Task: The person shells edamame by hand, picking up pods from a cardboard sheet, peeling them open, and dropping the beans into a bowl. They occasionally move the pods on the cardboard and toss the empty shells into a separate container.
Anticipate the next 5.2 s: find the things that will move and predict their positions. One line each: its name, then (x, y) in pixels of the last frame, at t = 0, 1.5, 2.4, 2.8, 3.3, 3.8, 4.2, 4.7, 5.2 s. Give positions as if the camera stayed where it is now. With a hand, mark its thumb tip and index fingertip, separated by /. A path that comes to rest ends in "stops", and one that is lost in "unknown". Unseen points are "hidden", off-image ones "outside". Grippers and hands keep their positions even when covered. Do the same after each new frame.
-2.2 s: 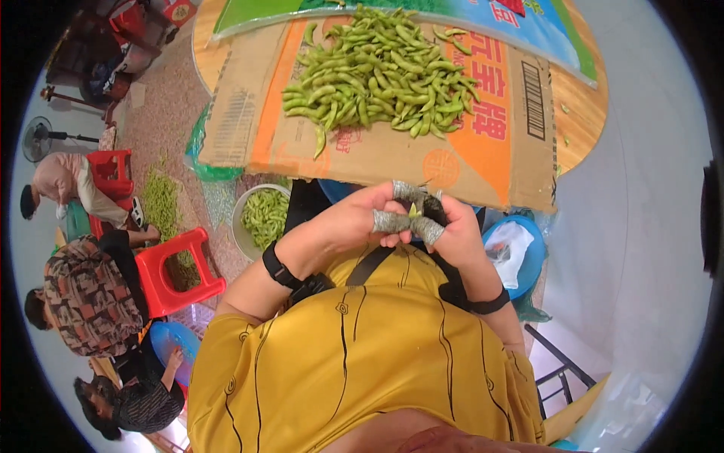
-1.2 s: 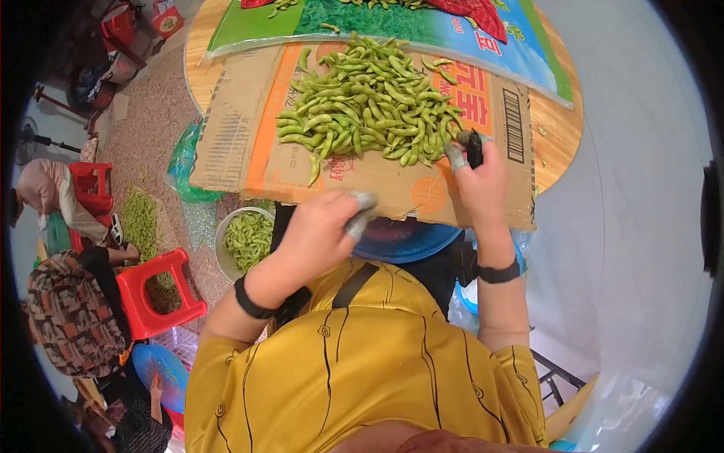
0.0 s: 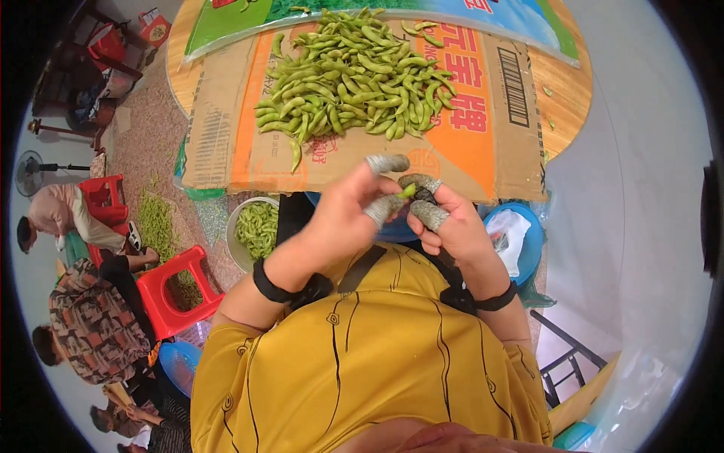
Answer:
small black cutting tool: (425, 198) (418, 222) (416, 211) (414, 227) (412, 213) (403, 221) stops
green edamame pod: (407, 191) (391, 203) (390, 208) (392, 215) (324, 213) hidden hidden hidden hidden
green edamame pod: (296, 155) (296, 155) (296, 155) (296, 155) (296, 155) (297, 154) (326, 176) (385, 200) (382, 203)
left hand: (394, 204)/(402, 165) (364, 214)/(372, 187) (374, 220)/(380, 193) (376, 223)/(378, 198) (308, 223)/(319, 203) (295, 183)/(287, 170) (317, 189)/(313, 176) (369, 220)/(372, 206) (365, 220)/(371, 207)
right hand: (420, 214)/(404, 189) (410, 225)/(416, 211) (396, 223)/(408, 212) (396, 234)/(406, 218) (402, 222)/(413, 215) (400, 227)/(405, 216) (397, 236)/(397, 221) (399, 234)/(388, 215) (406, 237)/(385, 212)

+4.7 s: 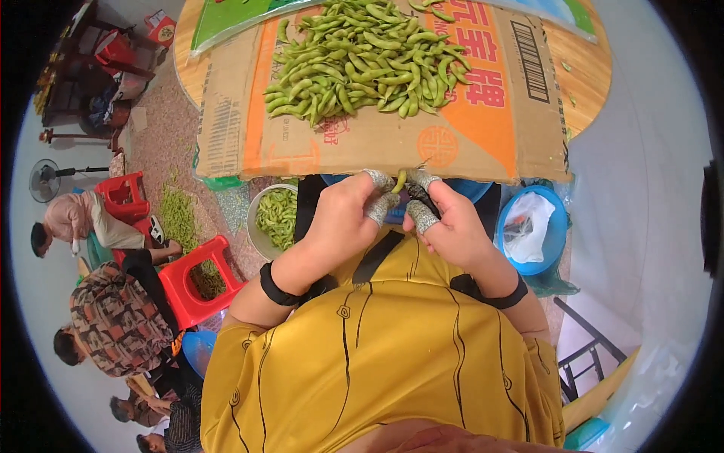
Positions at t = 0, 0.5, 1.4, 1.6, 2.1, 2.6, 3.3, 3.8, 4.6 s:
small black cutting tool: (423, 199) (423, 200) (474, 186) (477, 179) (470, 199) (466, 196) (449, 181) (442, 191) (432, 194)
green edamame pod: (400, 181) (398, 185) (438, 183) (445, 190) (440, 200) (436, 203) (418, 186) (412, 181) (413, 202)
left hand: (384, 202)/(388, 187) (381, 203)/(386, 189) (419, 196)/(423, 183) (437, 201)/(441, 191) (431, 205)/(435, 199) (422, 206)/(430, 204) (409, 195)/(409, 187) (400, 194)/(400, 185) (359, 212)/(358, 196)
right hand: (416, 216)/(404, 197) (423, 219)/(401, 194) (462, 203)/(452, 184) (460, 196)/(456, 189) (448, 211)/(444, 202) (444, 212)/(439, 199) (425, 192)/(423, 184) (420, 196)/(427, 182) (426, 213)/(411, 188)

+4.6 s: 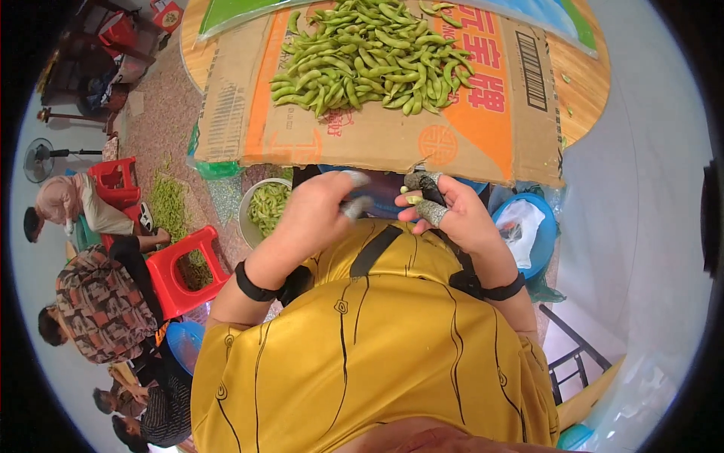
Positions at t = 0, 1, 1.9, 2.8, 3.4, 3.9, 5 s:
small black cutting tool: (430, 191) (440, 202) (432, 192) (440, 194) (446, 165) (485, 323) (458, 163)
green edamame pod: (411, 198) (404, 202) (409, 175) (421, 186) (387, 175) hidden hidden
left hand: (357, 205)/(357, 188) (396, 183)/(405, 190) (401, 190)/(411, 180) (406, 189)/(417, 196) (374, 190)/(387, 189) (366, 108)/(378, 98) (385, 102)/(388, 87)
right hand: (423, 209)/(410, 184) (418, 207)/(415, 189) (430, 211)/(415, 178) (420, 197)/(422, 174) (425, 175)/(427, 166) (625, 333)/(601, 326) (452, 176)/(445, 147)

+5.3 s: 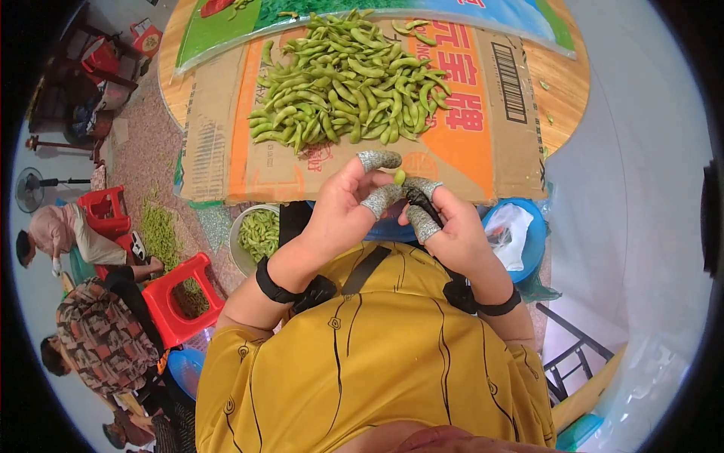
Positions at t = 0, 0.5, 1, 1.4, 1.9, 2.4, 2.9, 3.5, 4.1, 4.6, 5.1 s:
small black cutting tool: (423, 205) (418, 211) (416, 211) (412, 220) (411, 220) (419, 222) (414, 216) (409, 218) (413, 220) (414, 203) (429, 198)
green edamame pod: (399, 178) (396, 196) (397, 200) (396, 215) (390, 216) (391, 204) (393, 219) hidden hidden hidden hidden
left hand: (388, 194)/(393, 163) (384, 212)/(393, 173) (385, 211)/(394, 174) (394, 220)/(399, 193) (381, 212)/(394, 199) (380, 215)/(385, 192) (378, 236)/(381, 205) (310, 240)/(319, 225) (348, 154)/(345, 139) (374, 176)/(375, 162) (383, 212)/(395, 190)
right hand: (413, 214)/(403, 187) (415, 225)/(401, 193) (414, 225)/(399, 197) (415, 235)/(397, 217) (409, 235)/(396, 221) (414, 230)/(403, 209) (397, 228)/(397, 218) (404, 226)/(408, 214) (400, 230)/(405, 216) (400, 213)/(398, 209) (411, 208)/(407, 196)

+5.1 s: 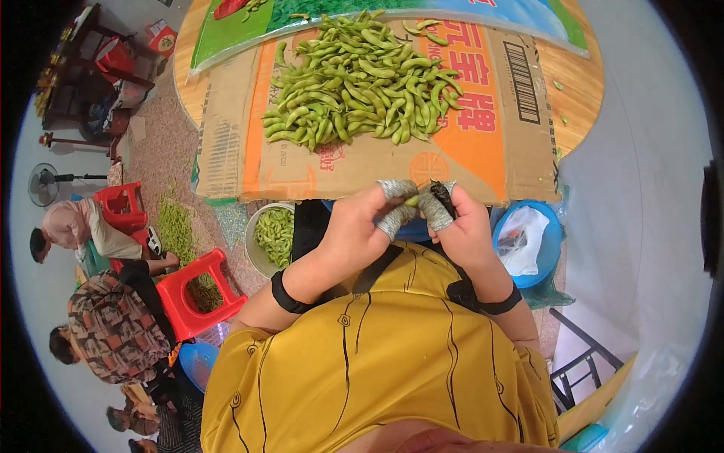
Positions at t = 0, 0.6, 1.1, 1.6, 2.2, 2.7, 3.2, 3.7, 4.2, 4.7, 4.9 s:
small black cutting tool: (442, 199) (429, 208) (431, 221) (440, 209) (431, 118) (436, 122) (430, 175) (421, 202) (419, 215) stops
green edamame pod: hidden hidden hidden hidden hidden (419, 102) (398, 163) (400, 185) (403, 208) (405, 196) (405, 200)
left hand: (396, 212)/(408, 190) (398, 207)/(402, 179) (394, 199)/(406, 183) (394, 208)/(400, 195) (349, 218)/(349, 202) (386, 192)/(393, 177) (394, 180)/(400, 158) (391, 202)/(399, 169) (392, 217)/(401, 188) stops
right hand: (424, 209)/(420, 196) (426, 225)/(413, 198) (421, 229)/(413, 206) (429, 215)/(432, 193) (419, 124)/(434, 114) (418, 129)/(431, 117) (415, 188)/(410, 173) (421, 219)/(409, 198) (419, 224)/(401, 211) (417, 225)/(401, 210) (418, 231)/(402, 217)

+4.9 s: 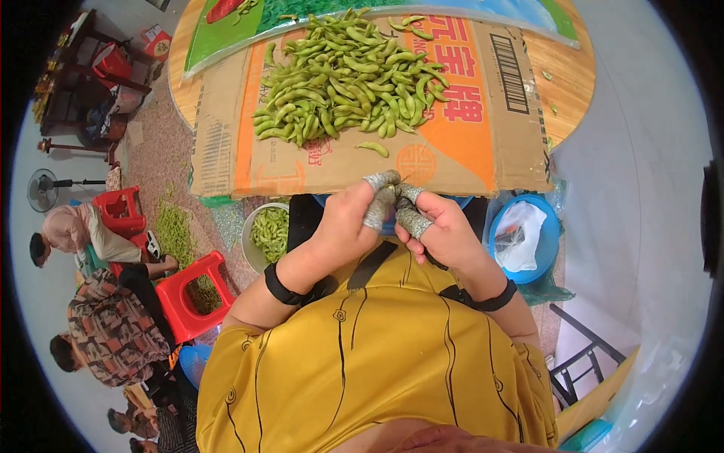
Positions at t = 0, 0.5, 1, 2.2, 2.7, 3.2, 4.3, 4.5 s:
small black cutting tool: (406, 205) (406, 203) (413, 191) (416, 182) (406, 201) (403, 199) (410, 215) (416, 218)
green edamame pod: (372, 147) (372, 147) (372, 147) (384, 203) (384, 188) (383, 188) (379, 201) (385, 203)
left hand: (379, 208)/(393, 180) (365, 203)/(380, 183) (364, 216)/(382, 188) (380, 206)/(388, 183) (376, 198)/(382, 179) (367, 202)/(372, 170) (364, 190)/(378, 170) (373, 198)/(383, 172)
right hand: (407, 223)/(390, 210) (405, 226)/(393, 212) (404, 199)/(412, 183) (396, 200)/(393, 189) (405, 223)/(392, 199) (403, 216)/(387, 196) (406, 231)/(389, 205) (413, 233)/(398, 207)

